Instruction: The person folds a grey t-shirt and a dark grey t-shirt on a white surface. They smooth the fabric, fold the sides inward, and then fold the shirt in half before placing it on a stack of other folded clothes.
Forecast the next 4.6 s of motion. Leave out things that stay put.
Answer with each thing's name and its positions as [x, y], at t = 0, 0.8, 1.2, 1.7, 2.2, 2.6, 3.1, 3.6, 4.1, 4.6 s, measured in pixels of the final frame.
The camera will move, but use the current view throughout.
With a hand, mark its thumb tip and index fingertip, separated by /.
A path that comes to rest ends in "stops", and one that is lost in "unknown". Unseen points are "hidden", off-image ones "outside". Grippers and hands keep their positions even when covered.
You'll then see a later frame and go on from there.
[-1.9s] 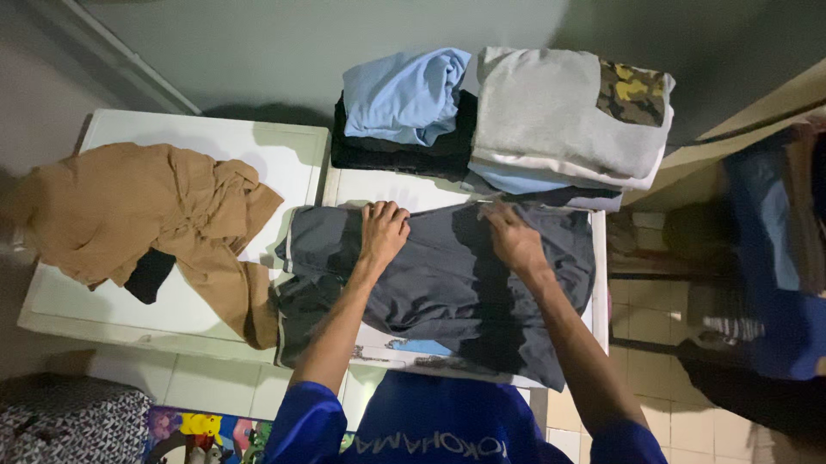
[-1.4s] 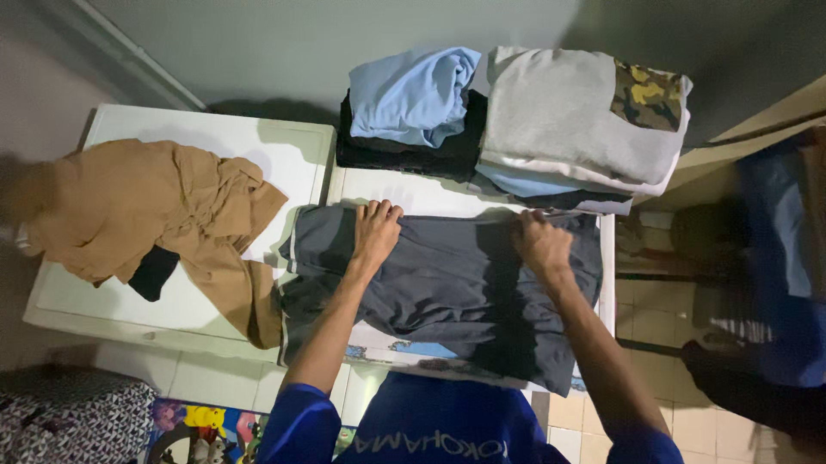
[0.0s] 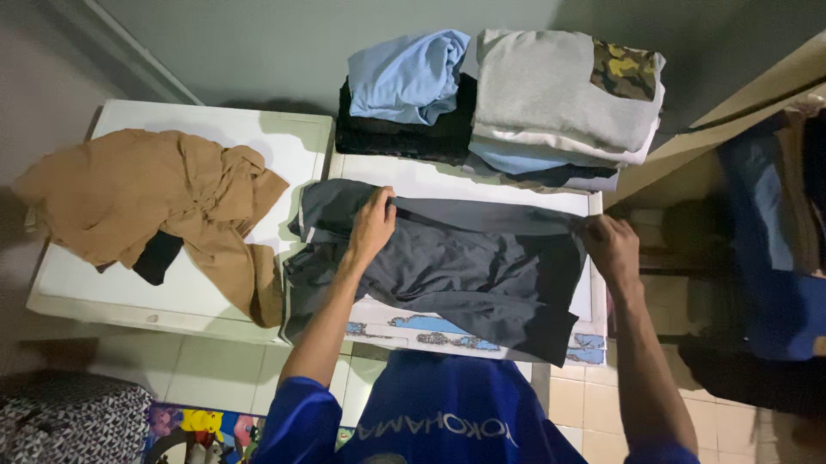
dark grey t-shirt: [439, 258] [435, 252] [433, 244] [445, 255] [443, 238] [442, 243] [444, 255] stops
left hand: [392, 205]/[390, 194] [408, 193]/[410, 185] [398, 181]/[397, 179] [430, 248]/[424, 222] [440, 244]/[437, 220] [418, 286]/[418, 276] [419, 318]/[415, 310] [440, 277]/[426, 230] [432, 293]/[422, 243] [372, 305]/[368, 297]
right hand: [580, 227]/[586, 225] [547, 218]/[556, 209] [562, 205]/[566, 205] [511, 274]/[531, 244] [510, 258]/[525, 232] [504, 306]/[508, 292] [511, 351]/[519, 343] [514, 298]/[543, 258] [524, 307]/[550, 263] [524, 308]/[543, 268]

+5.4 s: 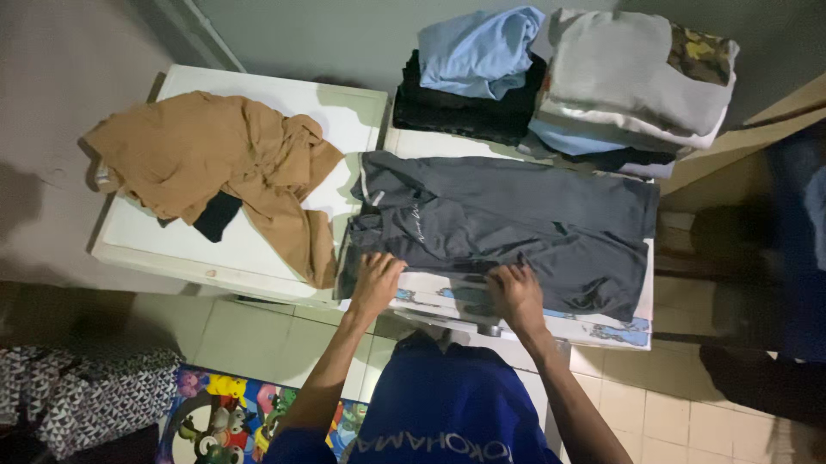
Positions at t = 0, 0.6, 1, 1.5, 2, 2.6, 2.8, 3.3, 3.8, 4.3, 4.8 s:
dark grey t-shirt: [501, 227] [495, 223] [492, 222] [485, 219] [496, 223] [494, 227] [495, 228] [503, 221] [509, 225] stops
left hand: [400, 269]/[403, 265] [384, 279]/[393, 262] [397, 286]/[405, 273] [396, 240]/[397, 231] [413, 215]/[407, 184] [441, 218]/[422, 189] [450, 222]/[426, 182] [455, 212]/[436, 184] [514, 295]/[516, 266] [520, 310]/[521, 302] [468, 293]/[475, 279]
right hand: [490, 281]/[493, 274] [487, 302]/[492, 285] [425, 282]/[421, 263] [427, 286]/[427, 269] [423, 285]/[430, 272] [555, 244]/[577, 230] [561, 249]/[592, 224] [570, 246]/[596, 217] [586, 298]/[602, 271] [616, 332]/[627, 317] [612, 343]/[620, 333]

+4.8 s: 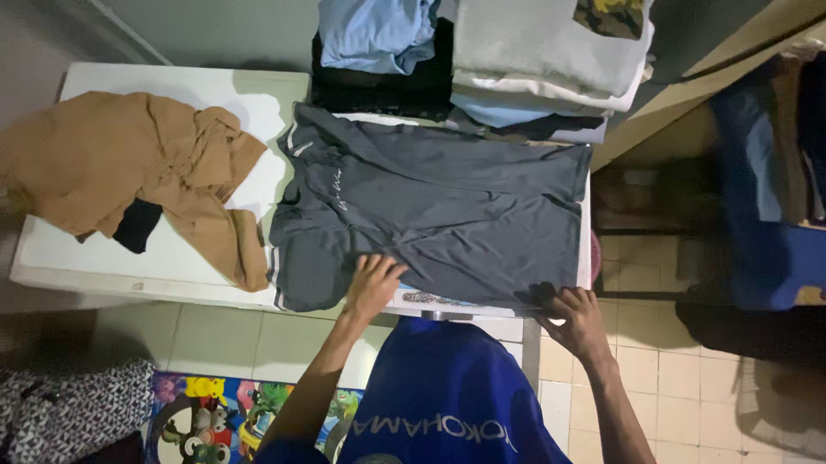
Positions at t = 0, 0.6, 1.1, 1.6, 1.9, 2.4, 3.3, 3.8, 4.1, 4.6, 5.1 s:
dark grey t-shirt: [432, 213] [432, 197] [437, 190] [441, 185] [438, 188] [433, 199] [414, 199] [415, 188] [411, 183] [418, 185] [412, 181]
left hand: [398, 279]/[403, 265] [365, 240]/[366, 231] [385, 192]/[373, 189] [430, 195]/[432, 173] [448, 200]/[450, 167] [447, 209]/[446, 176] [300, 207]/[303, 190] [308, 179]/[306, 173] [292, 188]/[288, 181] [292, 190]/[286, 180] [285, 142]/[278, 140]
right hand: [537, 316]/[544, 305] [573, 269]/[572, 261] [578, 217]/[585, 213] [549, 207]/[564, 190] [500, 210]/[520, 179] [501, 214]/[519, 184] [349, 210]/[344, 202] [322, 187]/[323, 172] [330, 196]/[327, 184] [356, 195]/[358, 185] [355, 149]/[358, 142]

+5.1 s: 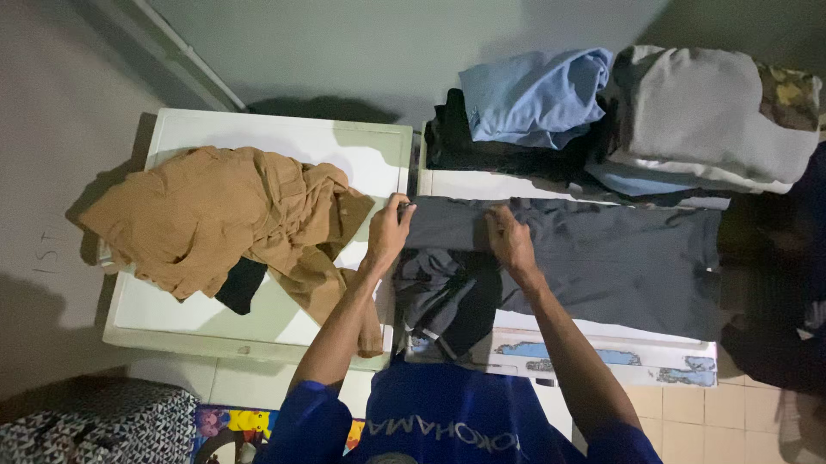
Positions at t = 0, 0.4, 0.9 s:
left hand: [413, 205]/[405, 202] [412, 209]/[403, 188] [462, 346]/[462, 314]
right hand: [489, 217]/[491, 209] [492, 214]/[501, 199] [483, 286]/[504, 265]

